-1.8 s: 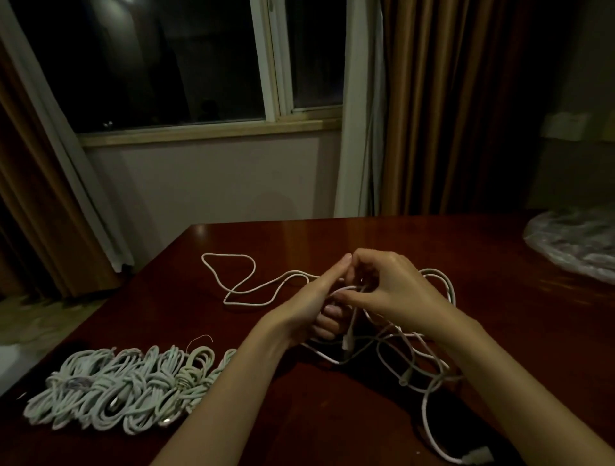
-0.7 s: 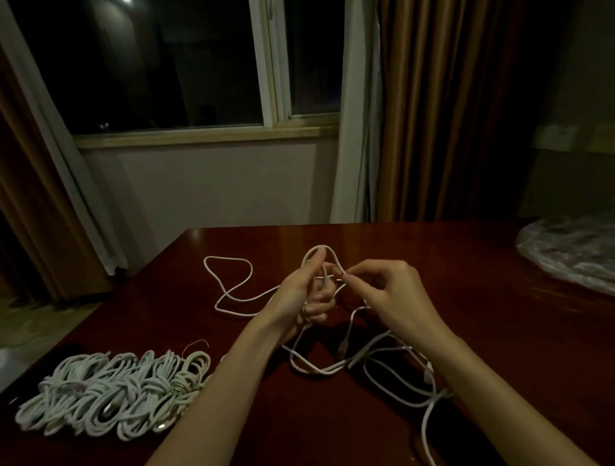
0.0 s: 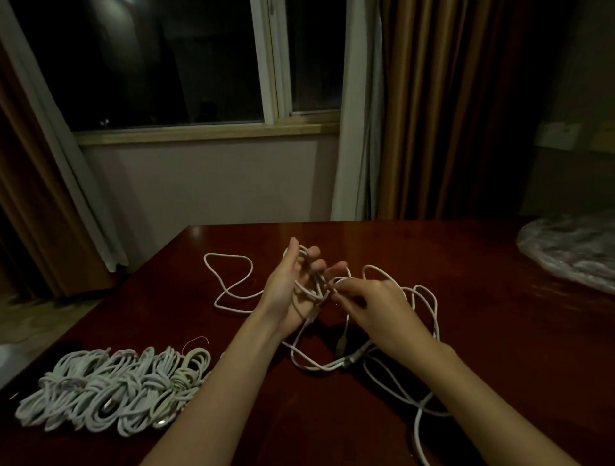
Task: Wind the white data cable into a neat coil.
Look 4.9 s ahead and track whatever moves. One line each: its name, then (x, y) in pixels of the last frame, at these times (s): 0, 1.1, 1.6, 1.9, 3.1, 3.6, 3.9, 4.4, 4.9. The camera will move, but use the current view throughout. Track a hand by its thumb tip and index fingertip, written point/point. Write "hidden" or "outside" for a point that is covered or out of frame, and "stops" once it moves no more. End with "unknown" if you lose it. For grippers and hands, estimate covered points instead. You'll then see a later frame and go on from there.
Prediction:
white data cable: (315, 288) (294, 298) (335, 294) (335, 296) (294, 246) (339, 251) (364, 235) (335, 244) (306, 219)
left hand: (295, 238)/(316, 257) (257, 226)/(278, 256) (331, 243)/(356, 287) (347, 253)/(339, 304) (278, 208)/(293, 217) (334, 255)/(328, 239) (378, 217)/(378, 210) (351, 188)/(361, 185) (283, 171)/(293, 169)
right hand: (331, 294)/(325, 289) (332, 312)/(331, 309) (318, 292)/(318, 285) (337, 276)/(343, 271) (379, 258)/(381, 266) (404, 196)/(398, 199) (379, 192)/(375, 187) (336, 254)/(334, 258) (387, 212)/(384, 227)

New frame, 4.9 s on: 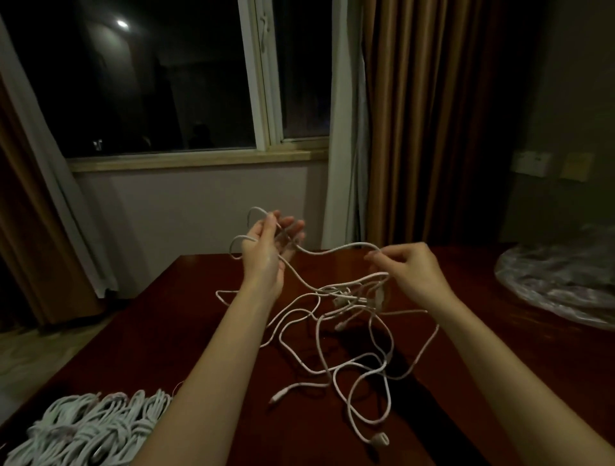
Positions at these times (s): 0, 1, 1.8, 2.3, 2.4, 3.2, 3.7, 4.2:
white data cable: (293, 259) (335, 280) (278, 319) (316, 317) (319, 315) (317, 312) (297, 326) (285, 332)
left hand: (271, 215)/(281, 213) (337, 275)/(346, 259) (258, 270)/(279, 288) (312, 283)/(339, 307) (320, 288)/(347, 313) (313, 283)/(336, 311) (284, 281)/(307, 289) (255, 280)/(268, 302)
right hand: (369, 252)/(367, 266) (339, 250)/(326, 256) (318, 333)/(314, 329) (306, 328)/(308, 319) (308, 326)/(312, 312) (337, 293)/(333, 292) (315, 321)/(302, 298) (303, 342)/(292, 333)

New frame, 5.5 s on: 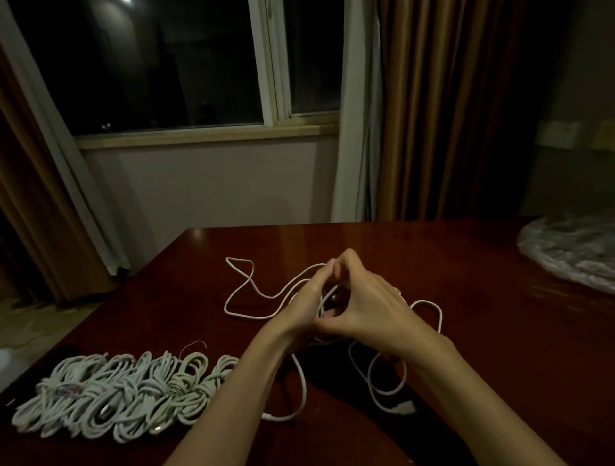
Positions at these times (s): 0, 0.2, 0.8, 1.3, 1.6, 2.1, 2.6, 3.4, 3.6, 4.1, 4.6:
white data cable: (327, 298) (326, 289) (320, 280) (301, 289) (297, 289) (283, 289) (282, 284) (301, 262) (308, 261) (285, 275) (273, 277)
left hand: (336, 259)/(361, 282) (339, 257)/(334, 304) (314, 249)/(351, 265) (286, 244)/(307, 260) (272, 248)/(283, 266) (263, 239)/(275, 265) (274, 238)/(284, 264) (338, 260)/(329, 274) (342, 260)/(332, 272) (281, 237)/(286, 264) (270, 242)/(273, 262)
right hand: (311, 318)/(328, 280) (336, 272)/(335, 265) (348, 259)/(344, 259) (321, 290)/(305, 272) (318, 294)/(308, 284) (312, 310)/(309, 304) (315, 308)/(326, 293) (348, 234)/(343, 217) (344, 234)/(336, 215) (331, 254)/(326, 229) (313, 311)/(313, 289)

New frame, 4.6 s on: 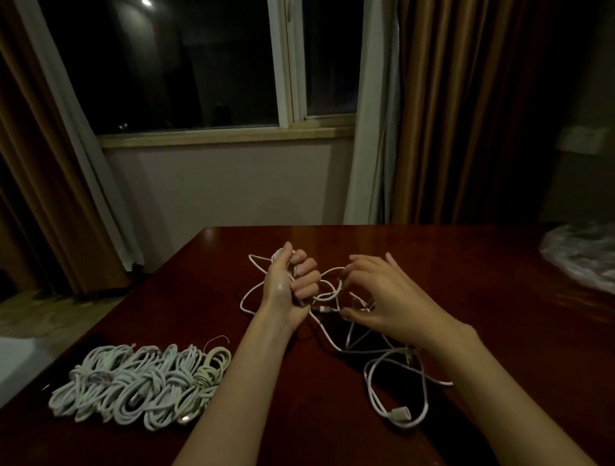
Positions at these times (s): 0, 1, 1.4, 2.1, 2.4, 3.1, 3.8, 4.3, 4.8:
white data cable: (295, 276) (340, 293) (346, 298) (357, 285) (337, 260) (354, 285) (330, 268) (354, 291) (352, 275)
left hand: (292, 241)/(297, 261) (348, 241)/(376, 299) (347, 245)/(377, 302) (352, 258)/(331, 298) (322, 235)/(329, 275) (346, 251)/(347, 289) (305, 249)/(307, 283) (345, 260)/(331, 300) (352, 249)/(360, 277)
right hand: (335, 310)/(335, 289) (335, 288)/(341, 257) (348, 284)/(343, 280) (369, 258)/(368, 259) (339, 270)/(336, 293) (352, 257)/(347, 279) (322, 298)/(337, 319) (351, 265)/(356, 265) (360, 254)/(353, 279)

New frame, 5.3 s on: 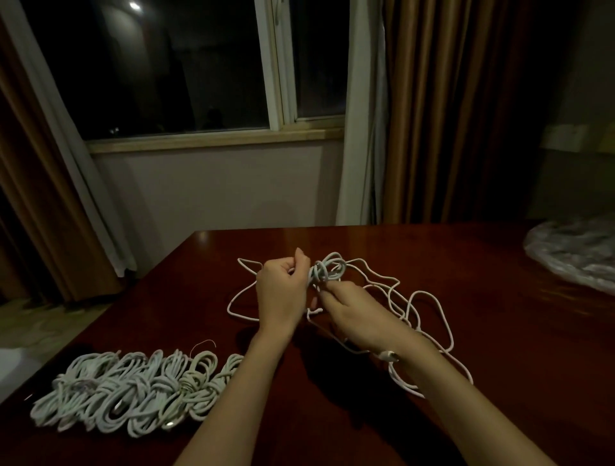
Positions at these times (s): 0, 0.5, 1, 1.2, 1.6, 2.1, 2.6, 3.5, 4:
white data cable: (325, 269) (322, 277) (339, 288) (347, 296) (333, 267) (326, 281) (351, 285) (330, 267) (334, 266)
left hand: (300, 249)/(300, 287) (307, 253)/(303, 289) (328, 266)/(333, 285) (335, 270)/(326, 306) (316, 247)/(329, 281) (310, 258)/(315, 297) (336, 256)/(348, 294) (313, 244)/(336, 266) (332, 249)/(352, 248)
right hand: (318, 289)/(313, 309) (317, 290)/(320, 298) (337, 261)/(328, 262) (343, 256)/(338, 254) (345, 264)/(352, 271) (309, 284)/(306, 279) (344, 259)/(338, 266) (333, 263)/(326, 266) (349, 254)/(341, 251)

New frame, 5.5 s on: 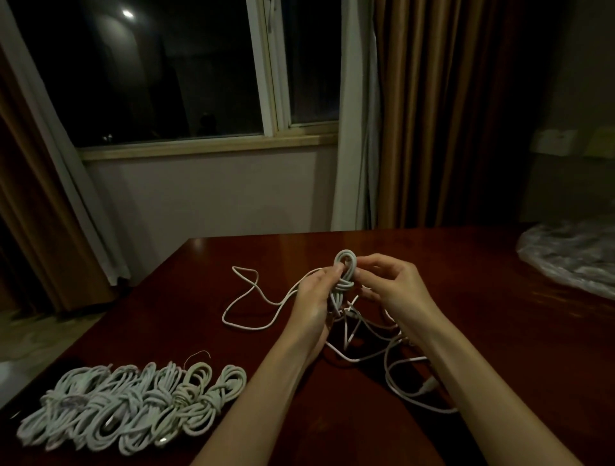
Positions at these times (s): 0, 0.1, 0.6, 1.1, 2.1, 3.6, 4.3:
white data cable: (342, 282) (342, 279) (340, 277) (325, 276) (269, 331) (234, 384) (234, 384)
white data cable: (351, 319) (351, 319) (351, 319) (351, 319) (351, 319) (384, 305) (353, 312)
left hand: (341, 265)/(359, 269) (342, 264)/(357, 268) (338, 265)/(351, 262) (326, 263)/(332, 262) (259, 347)/(264, 323) (404, 330)/(383, 325) (337, 298)/(342, 296)
right hand: (349, 268)/(344, 262) (350, 270)/(343, 261) (345, 262)/(349, 242) (334, 269)/(339, 252) (276, 357)/(272, 336) (394, 290)/(391, 292) (365, 321)/(361, 312)

